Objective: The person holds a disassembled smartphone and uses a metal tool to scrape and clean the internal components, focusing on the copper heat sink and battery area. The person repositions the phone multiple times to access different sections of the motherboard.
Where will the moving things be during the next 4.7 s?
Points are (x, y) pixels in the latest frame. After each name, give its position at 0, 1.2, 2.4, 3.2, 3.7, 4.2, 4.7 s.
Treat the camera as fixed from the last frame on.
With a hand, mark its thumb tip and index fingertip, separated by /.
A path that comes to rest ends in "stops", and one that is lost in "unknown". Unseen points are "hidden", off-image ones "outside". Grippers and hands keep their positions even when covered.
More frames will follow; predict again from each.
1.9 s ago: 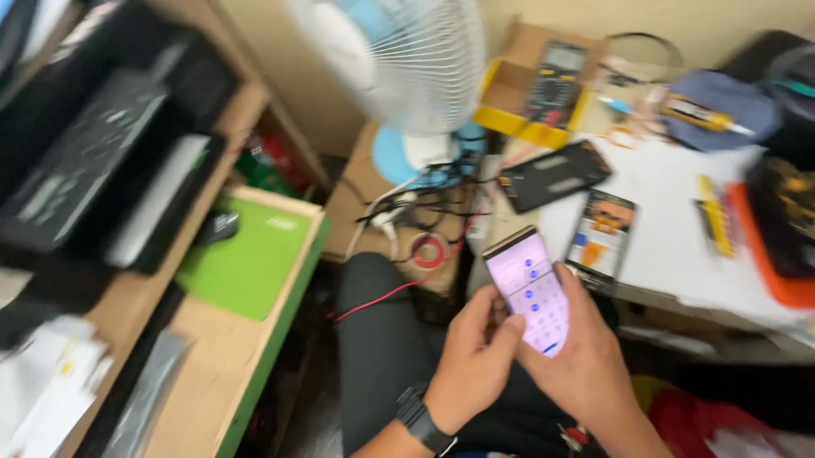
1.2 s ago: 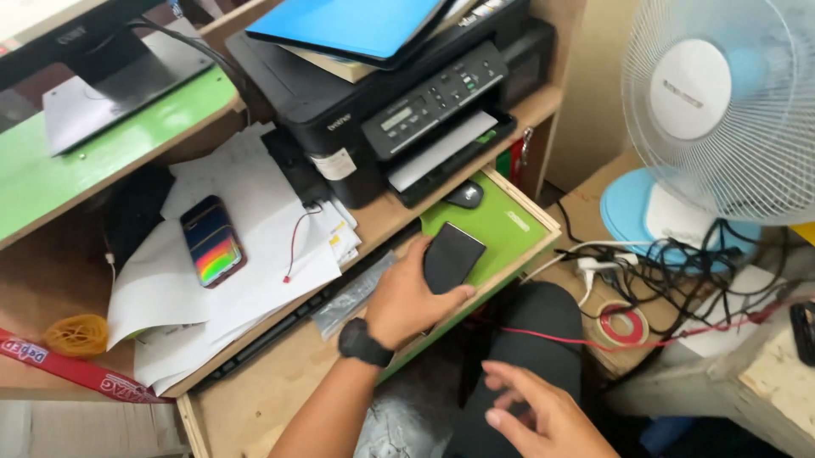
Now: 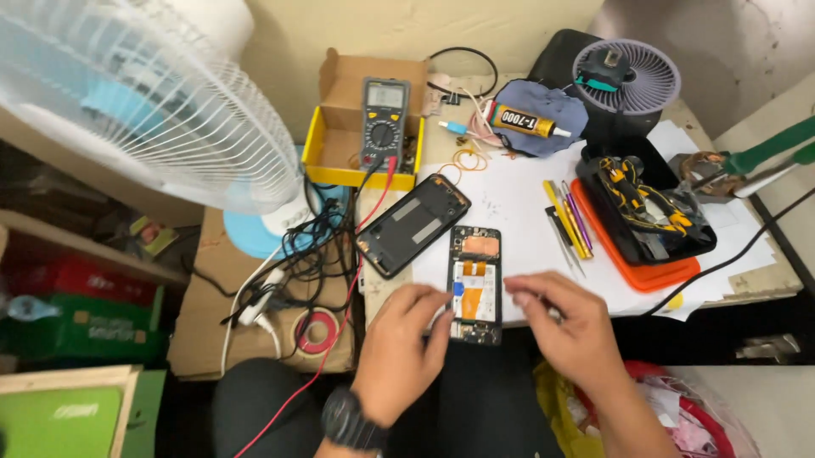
left hand: (447, 313)/(452, 295) (452, 310)/(469, 297) (454, 309)/(470, 297) (453, 306)/(468, 296) (459, 299)/(467, 290) (466, 282)/(462, 248) (509, 316)/(452, 263)
right hand: (520, 298)/(505, 284) (508, 253)/(479, 244) (510, 268)/(469, 255) (514, 248)/(491, 231) (519, 242)/(498, 231) (535, 245)/(524, 230) (553, 263)/(567, 248)

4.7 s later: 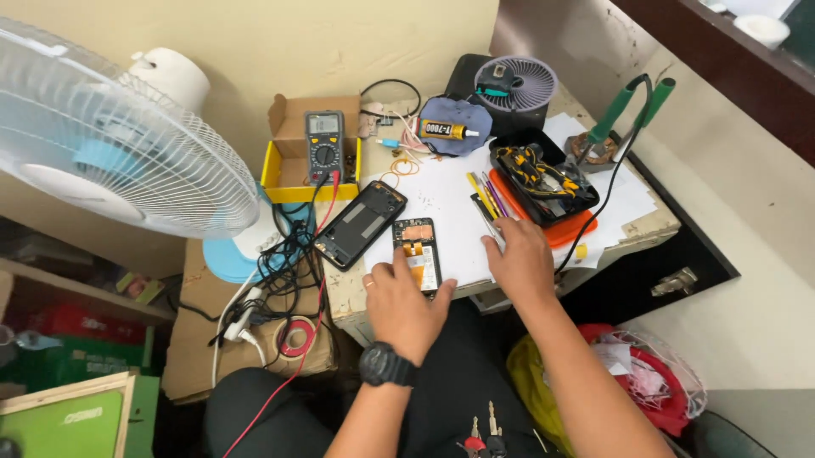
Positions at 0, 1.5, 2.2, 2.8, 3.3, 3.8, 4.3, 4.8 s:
disassembled smartphone with copper heat sink: (418, 258) (381, 430) outside outside (390, 456) outside stops
metal tweezers: (492, 229) (422, 365) (423, 381) (413, 387) (419, 378) stops
left hand: (451, 287)/(397, 250) outside/(341, 408) (364, 444)/(397, 423) (370, 446)/(396, 427) (372, 447)/(395, 425) (369, 436)/(388, 437) (369, 437)/(389, 444) (368, 435)/(394, 434)
right hand: (487, 240)/(495, 226) (425, 374)/(417, 387) (430, 388)/(419, 398) (422, 398)/(406, 401) (425, 389)/(408, 391) (424, 396)/(407, 394) (422, 404)/(406, 399) (425, 397)/(408, 396)

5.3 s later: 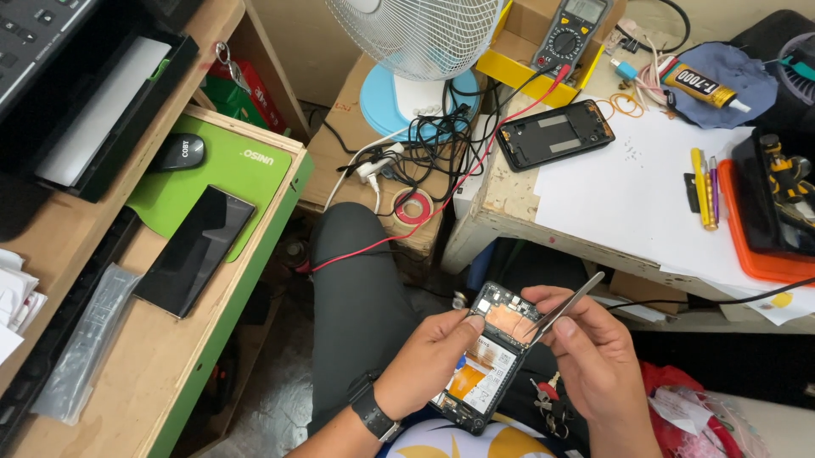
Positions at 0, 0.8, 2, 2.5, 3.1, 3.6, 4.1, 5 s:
disassembled smartphone with copper heat sink: (486, 358) (399, 308) (332, 263) (337, 266) (365, 265) (468, 251) (515, 307) (521, 269)
metal tweezers: (567, 307) (514, 283) hidden hidden hidden hidden hidden hidden
left hand: (481, 320)/(498, 336) (388, 273)/(407, 286) (319, 251)/(322, 272) (340, 268)/(320, 258) (358, 249)/(354, 263) (462, 218)/(471, 230) (505, 289)/(517, 301) (516, 235)/(497, 261)
right hand: (561, 323)/(542, 312) (513, 294)/(499, 285) (377, 306)/(376, 310) (378, 288)/(374, 279) (373, 295)/(373, 300) (587, 235)/(578, 237) (687, 140)/(690, 145) (587, 209)/(560, 214)

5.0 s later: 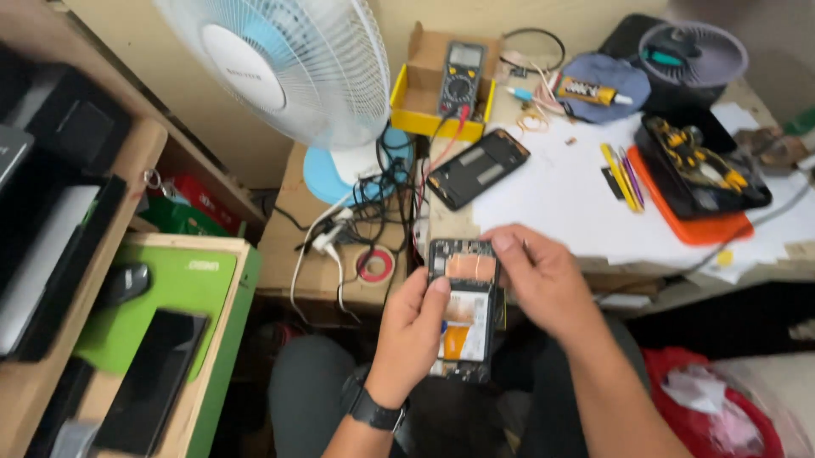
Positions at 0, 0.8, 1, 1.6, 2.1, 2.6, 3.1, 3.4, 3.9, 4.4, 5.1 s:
disassembled smartphone with copper heat sink: (460, 309) (534, 208) (528, 205) (520, 180) (487, 194) (472, 193) (470, 190) (471, 182) (472, 184) (472, 187) (471, 195)
metal tweezers: hidden (619, 175) (628, 167) (599, 162) (564, 151) (550, 158) stops
left hand: (444, 279)/(435, 309) (537, 193)/(546, 179) (529, 192)/(537, 182) (522, 172)/(529, 155) (484, 182)/(486, 169) (483, 170)/(482, 159) (481, 177)/(477, 162) (483, 170)/(483, 155) (483, 172)/(481, 160) (482, 173)/(480, 159) (481, 180)/(477, 168)
right hand: (501, 238)/(482, 247) (643, 147)/(598, 147) (676, 138)/(618, 135) (581, 166)/(584, 155) (544, 154)/(553, 151) (527, 163)/(536, 160) (526, 165)/(533, 160) (522, 166)/(528, 158) (525, 168)/(530, 159) (528, 169)/(535, 160) (534, 166)/(540, 156)

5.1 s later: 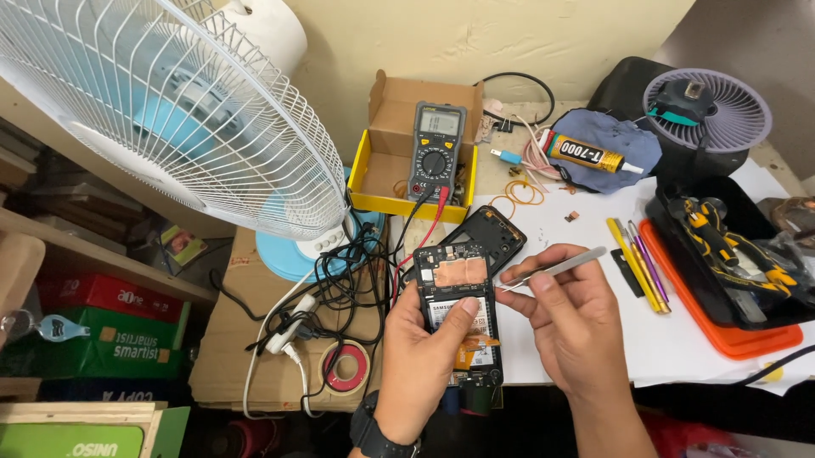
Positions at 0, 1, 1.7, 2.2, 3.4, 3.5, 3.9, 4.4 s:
disassembled smartphone with copper heat sink: (458, 316) (467, 323) (476, 331) stops
metal tweezers: (553, 270) (575, 268) (571, 269) (568, 271) (551, 277) (550, 276) (523, 297) (552, 278)
left hand: (471, 299)/(464, 276) (477, 303)/(475, 279) (488, 311)/(487, 291) (492, 315)/(491, 297) (489, 313)/(494, 292) stops
right hand: (537, 278)/(542, 262) (548, 273)/(553, 258) (545, 267)/(549, 262) (538, 271)/(546, 263) (522, 281)/(528, 272) (523, 280)/(530, 270) (499, 304)/(503, 287) (529, 282)/(533, 272)

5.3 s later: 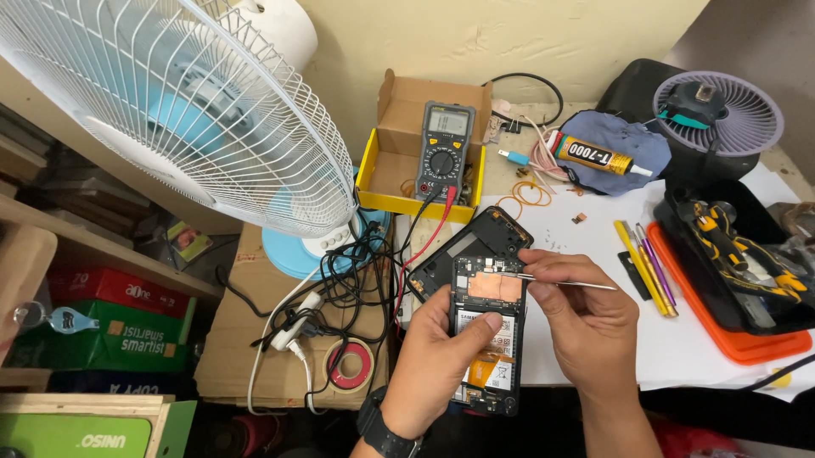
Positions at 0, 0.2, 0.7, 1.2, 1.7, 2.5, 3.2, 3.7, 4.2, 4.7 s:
disassembled smartphone with copper heat sink: (485, 336) (488, 342) (480, 350) (475, 351) (473, 356) (468, 354) (466, 354) (472, 350) (480, 352) (476, 356)
metal tweezers: (556, 281) (550, 284) (542, 294) (532, 295) (532, 307) (524, 303) (521, 300) (594, 274) hidden hidden
left hand: (497, 315)/(499, 289) (492, 307)/(499, 284) (469, 291)/(484, 302) (466, 291)/(481, 303) (465, 288)/(466, 320) (458, 288)/(456, 318) (458, 287)/(463, 315) (476, 321)/(491, 309) (487, 318)/(479, 321) (485, 317)/(491, 302)
right hand: (534, 283)/(539, 278) (528, 289)/(530, 283) (520, 301)/(531, 292) (513, 301)/(522, 293) (511, 311)/(521, 308) (506, 306)/(515, 305) (504, 307)/(511, 301) (583, 276)/(571, 272) (502, 293)/(493, 275) (566, 261)/(569, 257)

